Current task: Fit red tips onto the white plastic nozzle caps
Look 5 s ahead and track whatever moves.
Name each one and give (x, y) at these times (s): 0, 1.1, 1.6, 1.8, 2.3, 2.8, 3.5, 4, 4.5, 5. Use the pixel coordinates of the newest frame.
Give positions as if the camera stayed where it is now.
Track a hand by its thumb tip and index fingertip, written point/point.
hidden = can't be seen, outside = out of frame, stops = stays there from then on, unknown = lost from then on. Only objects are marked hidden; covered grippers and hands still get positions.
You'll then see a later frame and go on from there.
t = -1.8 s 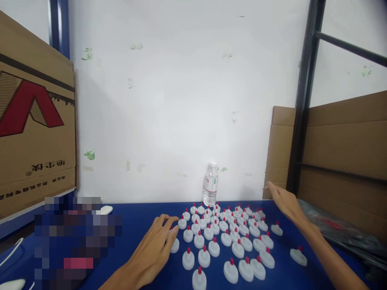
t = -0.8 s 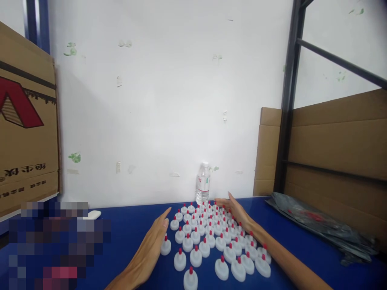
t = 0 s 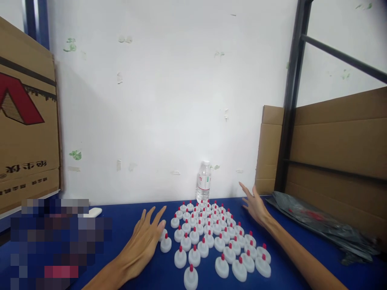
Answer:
white plastic nozzle cap: (163, 234) (162, 235) (161, 231) (161, 226) (153, 228) (153, 236) hidden hidden hidden (150, 232)
small red tip: hidden (163, 227) (160, 220) (159, 218) hidden hidden hidden hidden hidden (158, 240)
left hand: (162, 222)/(161, 207) (154, 227)/(166, 224) (164, 219)/(160, 228) (165, 215)/(160, 224) (159, 212)/(161, 225) (159, 214)/(158, 232) (160, 216)/(153, 239) (161, 218)/(159, 238) (162, 231)/(159, 241) (150, 222)/(155, 229)
right hand: (255, 185)/(241, 182) (235, 193)/(226, 203) (234, 194)/(226, 204) stops

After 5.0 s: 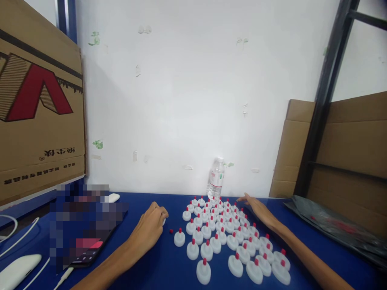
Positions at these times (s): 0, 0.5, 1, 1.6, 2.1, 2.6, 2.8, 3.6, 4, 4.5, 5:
white plastic nozzle cap: (180, 238) (180, 240) (183, 208) (191, 223) (193, 240) (197, 264) (195, 262) (179, 260) stops
white plastic nozzle cap: hidden hidden hidden hidden hidden hidden hidden (202, 235) (209, 241) (205, 233) (189, 252)
small red tip: (180, 230) (179, 219) (177, 210) (185, 220) hidden hidden hidden hidden hidden hidden hidden
left hand: (163, 212)/(168, 219) (183, 228)/(182, 228) (178, 212)/(181, 210) (186, 223)/(191, 221) (182, 212)/(181, 227) (174, 224)/(177, 228) (174, 223)/(176, 229) (175, 222)/(179, 229) (187, 228)/(189, 233) (187, 220)/(183, 238) (176, 229)/(178, 231)
right hand: (245, 194)/(238, 202) (246, 189)/(239, 192) outside/(180, 254) (200, 251)/(197, 218) (209, 226)/(202, 220) (191, 284)/(192, 265) (191, 274)/(188, 258) (203, 244)/(199, 237) (201, 250)/(202, 242) (208, 240)/(205, 245) (205, 246)/(191, 236)

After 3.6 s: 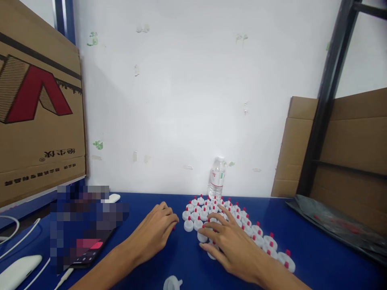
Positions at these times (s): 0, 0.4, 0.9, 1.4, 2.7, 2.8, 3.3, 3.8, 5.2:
white plastic nozzle cap: (203, 236) (210, 242) (205, 233) (189, 253) stops
white plastic nozzle cap: hidden hidden hidden hidden (201, 248) (201, 248) (203, 241) (216, 210) (214, 260)
white plastic nozzle cap: hidden hidden hidden hidden hidden hidden hidden (214, 238) (209, 222)
small red tip: hidden hidden hidden hidden (201, 241) (202, 241) (194, 238) hidden hidden
left hand: (176, 222)/(179, 229) (187, 228)/(189, 233) (187, 221)/(183, 239) (177, 230)/(179, 232) (185, 223)/(183, 237) (186, 224)/(184, 238) (197, 243)/(195, 243) (180, 213)/(174, 227) (183, 224)/(187, 227)
right hand: (203, 245)/(199, 238) (202, 251)/(202, 243) (209, 241)/(205, 246) (206, 247)/(191, 237) (202, 262)/(198, 243) (202, 257)/(198, 245) (203, 252)/(195, 233) (218, 218)/(211, 207) (212, 231)/(208, 220)

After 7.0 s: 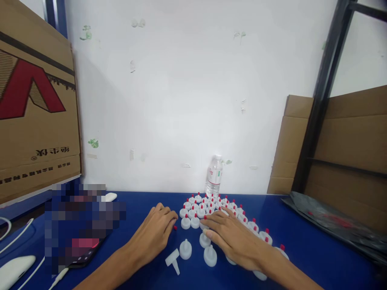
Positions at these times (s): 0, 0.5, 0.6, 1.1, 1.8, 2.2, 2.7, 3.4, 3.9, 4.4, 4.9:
white plastic nozzle cap: (204, 225) (201, 241) (201, 243) (206, 223) stops
white plastic nozzle cap: hidden hidden hidden hidden (209, 215) (202, 239) (218, 212) (210, 216) stops
white plastic nozzle cap: hidden hidden hidden hidden hidden hidden hidden hidden (217, 222) (217, 211) (206, 223)
small red tip: (205, 217) (192, 239) (194, 240) hidden hidden hidden hidden hidden hidden hidden hidden
small red tip: hidden hidden hidden hidden (210, 207) (193, 235) hidden hidden hidden hidden hidden
left hand: (175, 219)/(179, 223) (195, 243)/(194, 244) (195, 242)/(191, 254) (175, 216)/(177, 223) (176, 221)/(180, 225) (193, 237)/(194, 238) (179, 216)/(174, 233) (180, 228)/(184, 231) (180, 232)/(183, 232) (181, 218)/(182, 228) (188, 227)/(192, 219)
right hand: (206, 230)/(199, 225) (201, 256)/(199, 252) (201, 254)/(201, 255) (210, 224)/(202, 224) (212, 219)/(209, 223) (202, 249)/(203, 245) (215, 214)/(211, 214) (215, 212)/(216, 224) (216, 214)/(215, 219) (216, 214)/(214, 210) (209, 232)/(200, 208)

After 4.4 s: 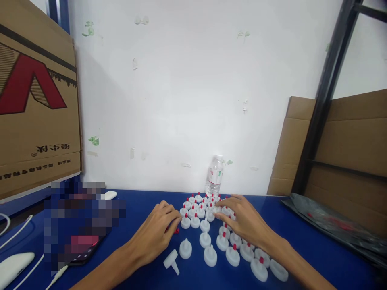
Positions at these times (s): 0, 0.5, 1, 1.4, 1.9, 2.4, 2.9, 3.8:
white plastic nozzle cap: (217, 211) (207, 223) (201, 232) (222, 201) (220, 219) (218, 219) stops
left hand: (181, 218)/(182, 227) (189, 227)/(192, 219) (190, 229)/(190, 242) (180, 212)/(174, 226) (183, 232)/(185, 234) (183, 234)/(186, 232) (183, 225)/(185, 226) (181, 221)/(185, 225)
right hand: (216, 214)/(214, 210) (210, 232)/(201, 208) (204, 241)/(193, 219) (222, 206)/(217, 196) (219, 214)/(219, 217) (218, 213)/(218, 218) (222, 231)/(223, 227) (223, 230)/(221, 226)

